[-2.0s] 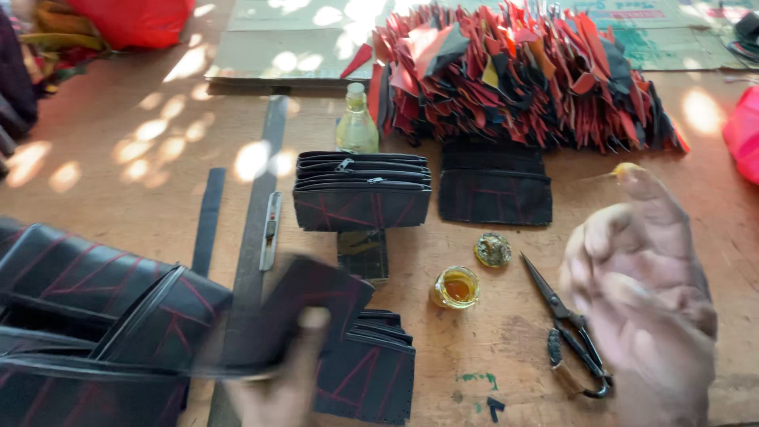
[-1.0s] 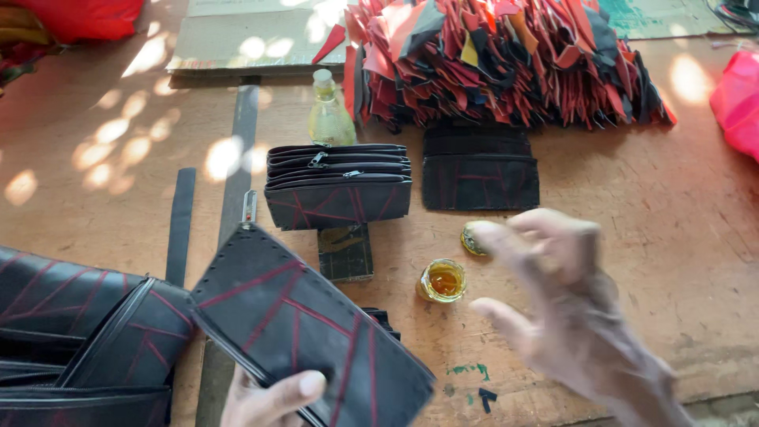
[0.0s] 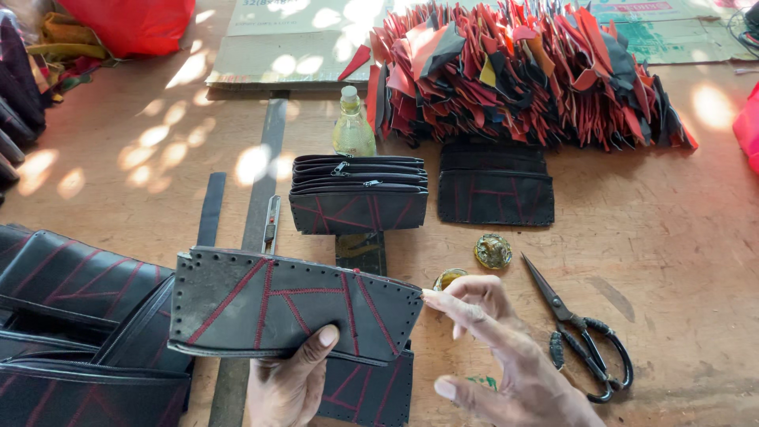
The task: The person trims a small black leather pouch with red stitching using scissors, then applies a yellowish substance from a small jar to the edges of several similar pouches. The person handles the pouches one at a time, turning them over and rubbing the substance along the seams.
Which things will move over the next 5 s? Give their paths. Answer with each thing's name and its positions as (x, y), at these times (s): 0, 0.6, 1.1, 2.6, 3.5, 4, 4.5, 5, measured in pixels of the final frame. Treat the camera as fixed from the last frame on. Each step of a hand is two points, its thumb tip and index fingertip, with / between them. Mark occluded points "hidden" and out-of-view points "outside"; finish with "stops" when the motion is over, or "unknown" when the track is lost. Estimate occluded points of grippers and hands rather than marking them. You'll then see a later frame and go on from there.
black leather pouch with red stitching: (294, 306) (284, 331) (304, 337) (328, 361) (310, 339) (370, 375) (370, 376) (365, 357)
left hand: (323, 334)/(301, 296) (325, 337)/(308, 309) (340, 327)/(332, 302) (334, 376)/(342, 328) (287, 305)/(320, 283) (363, 357)/(402, 316) (369, 361)/(404, 332) (367, 338)/(405, 305)
right hand: (439, 387)/(427, 299) (439, 400)/(430, 295) (525, 347)/(439, 271) (535, 363)/(452, 280) (493, 330)/(459, 273) (537, 387)/(549, 276) outside/(410, 304) (431, 424)/(411, 332)

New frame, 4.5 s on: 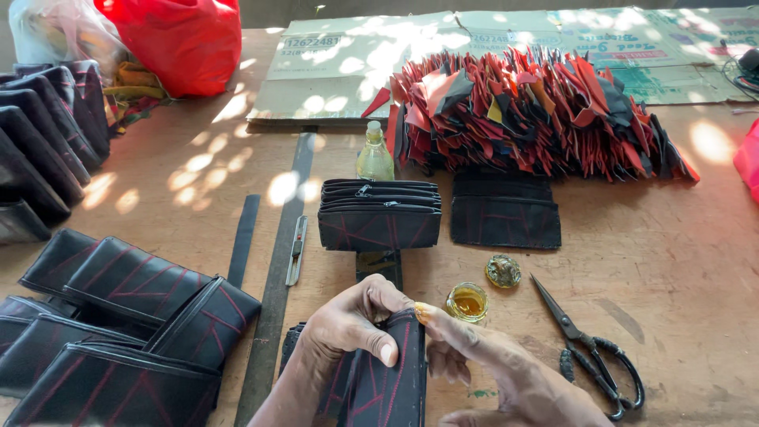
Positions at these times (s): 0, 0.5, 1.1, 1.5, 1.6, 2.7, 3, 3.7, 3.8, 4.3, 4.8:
black leather pouch with red stitching: (388, 376) (383, 357) (380, 340) (376, 331) (374, 330) (367, 358) (362, 358) (357, 353) (356, 350) (354, 349) (348, 342)
left hand: (388, 361)/(419, 338) (386, 339)/(421, 313) (386, 320)/(419, 295) (387, 316)/(421, 290) (387, 314)/(422, 289) (390, 344)/(427, 318) (396, 350)/(431, 324) (401, 338)/(428, 318) (400, 336)/(426, 319) (400, 334)/(423, 314) (396, 327)/(418, 308)
right hand: outside/(425, 311) (443, 423)/(426, 334) (443, 364)/(430, 307) (453, 374)/(423, 334) (454, 384)/(428, 353) (461, 347)/(435, 297) (484, 341)/(451, 301) (507, 339)/(455, 313) (510, 344)/(459, 317) (510, 364)/(453, 344) (503, 360)/(454, 328)

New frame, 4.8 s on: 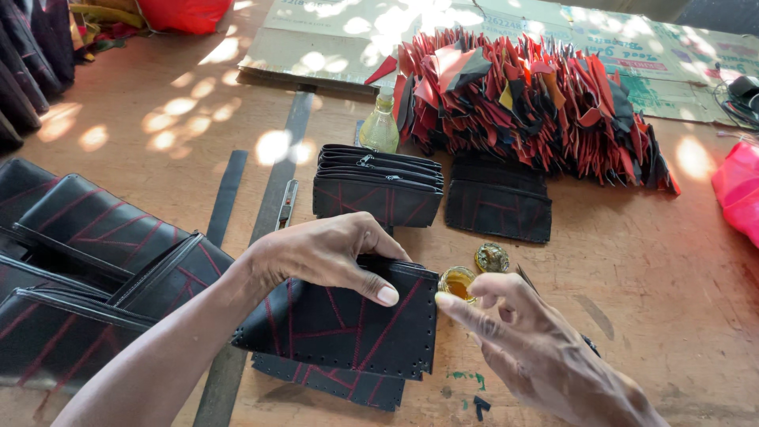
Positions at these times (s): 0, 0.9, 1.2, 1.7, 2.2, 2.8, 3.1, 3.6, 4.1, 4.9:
black leather pouch with red stitching: (340, 314) (337, 302) (340, 305) (344, 313) (342, 309) (337, 296) (339, 302) (345, 279) (343, 271) (353, 266)
left hand: (394, 304)/(414, 287) (393, 288)/(398, 268) (398, 290)/(403, 278) (406, 301)/(405, 289) (404, 295)/(408, 279) (393, 277)/(401, 266) (398, 290)/(404, 276) (365, 324)/(403, 282) (370, 322)/(402, 285) (388, 321)/(416, 281)
right hand: (488, 346)/(448, 310) (485, 322)/(466, 284) (500, 322)/(501, 262) (461, 360)/(439, 279) (460, 363)/(434, 289) (474, 392)/(428, 358) (466, 350)/(478, 259) (475, 330)/(451, 287) (493, 336)/(488, 299) (445, 379)/(448, 268)

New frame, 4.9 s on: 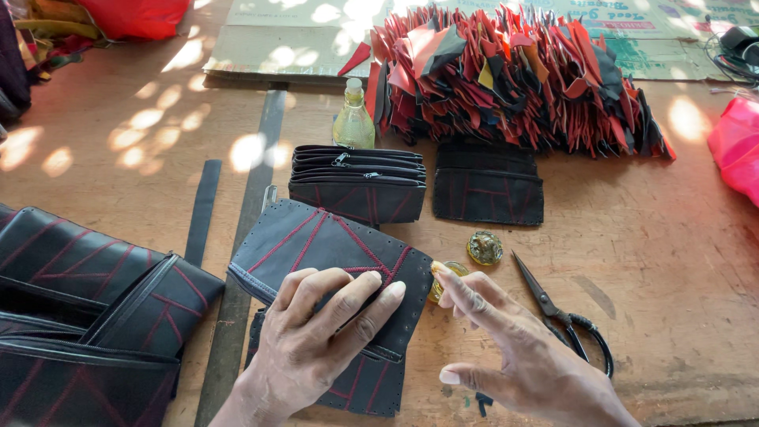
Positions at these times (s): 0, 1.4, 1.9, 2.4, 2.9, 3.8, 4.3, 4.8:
black leather pouch with red stitching: (330, 275) (326, 258) (335, 273) (298, 330) (363, 327) (378, 317) (379, 315) (373, 312)
left hand: (373, 329)/(398, 286) (372, 310)/(393, 259) (314, 292)/(312, 258) (287, 307)/(304, 278) (354, 341)/(353, 286) (359, 339)/(380, 293) (360, 337)/(381, 292) (356, 331)/(379, 286)
right hand: (441, 381)/(435, 264) (435, 377)/(416, 332) (469, 334)/(447, 277) (466, 325)/(448, 290) (467, 322)/(443, 282) (446, 368)/(450, 243) (428, 356)/(436, 239) (427, 354)/(411, 278)

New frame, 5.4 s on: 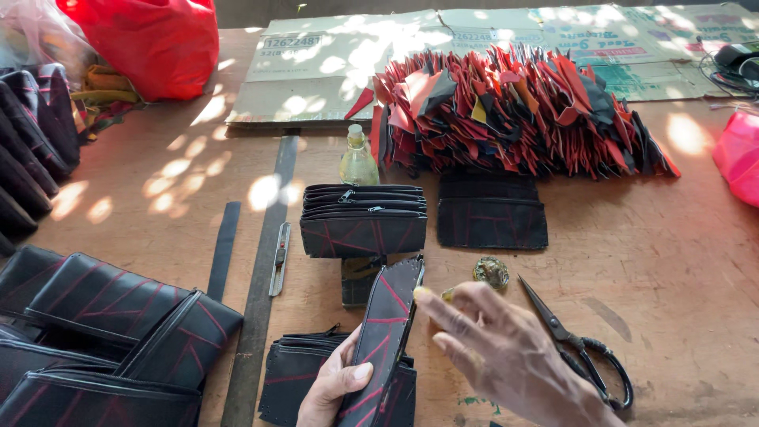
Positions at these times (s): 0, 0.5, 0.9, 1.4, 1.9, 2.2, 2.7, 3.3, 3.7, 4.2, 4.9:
black leather pouch with red stitching: (382, 340) (375, 341) (349, 335) (346, 342) (363, 336) (367, 332) (367, 308) (364, 312) (372, 335) (363, 358) (365, 357)
left hand: (364, 370)/(384, 320) (364, 348)/(386, 308) (340, 339)/(353, 299) (337, 361)/(339, 315) (355, 358)/(359, 302) (360, 354)/(364, 298) (360, 326)/(365, 282) (359, 332)/(362, 283) (360, 354)/(369, 293) (354, 397)/(339, 302) (357, 399)/(338, 301)
right hand: (441, 329)/(426, 272) (421, 376)/(409, 288) (459, 387)/(438, 337) (471, 348)/(458, 316) (507, 328)/(530, 269) outside/(410, 310) (414, 407)/(383, 352) (435, 376)/(385, 346) (427, 356)/(407, 310) (457, 333)/(432, 275) (460, 334)/(435, 291)

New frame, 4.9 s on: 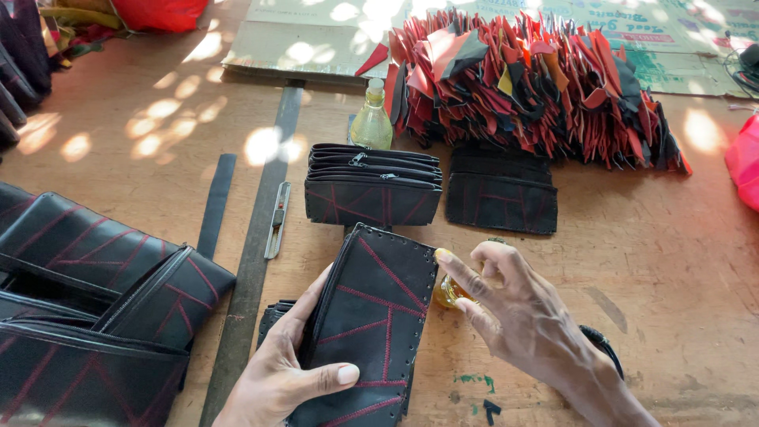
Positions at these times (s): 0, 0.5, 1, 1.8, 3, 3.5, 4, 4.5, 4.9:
black leather pouch with red stitching: (368, 330) (365, 324) (366, 320) (354, 287) (341, 268) (289, 345) (340, 356) (355, 354) (352, 349)
left hand: (359, 373)/(341, 269) (360, 364)/(341, 264) (361, 351)/(343, 251) (358, 316)/(330, 222) (343, 287)/(310, 210) (284, 331)/(282, 313) (324, 393)/(307, 370) (333, 406)/(312, 390) (332, 391)/(312, 384)
right hand: (463, 313)/(443, 267) (460, 328)/(437, 276) (453, 372)/(427, 319) (451, 387)/(405, 356) (443, 407)/(410, 369) (471, 324)/(456, 288) (508, 326)/(515, 290) (449, 417)/(445, 300) outside/(429, 344)

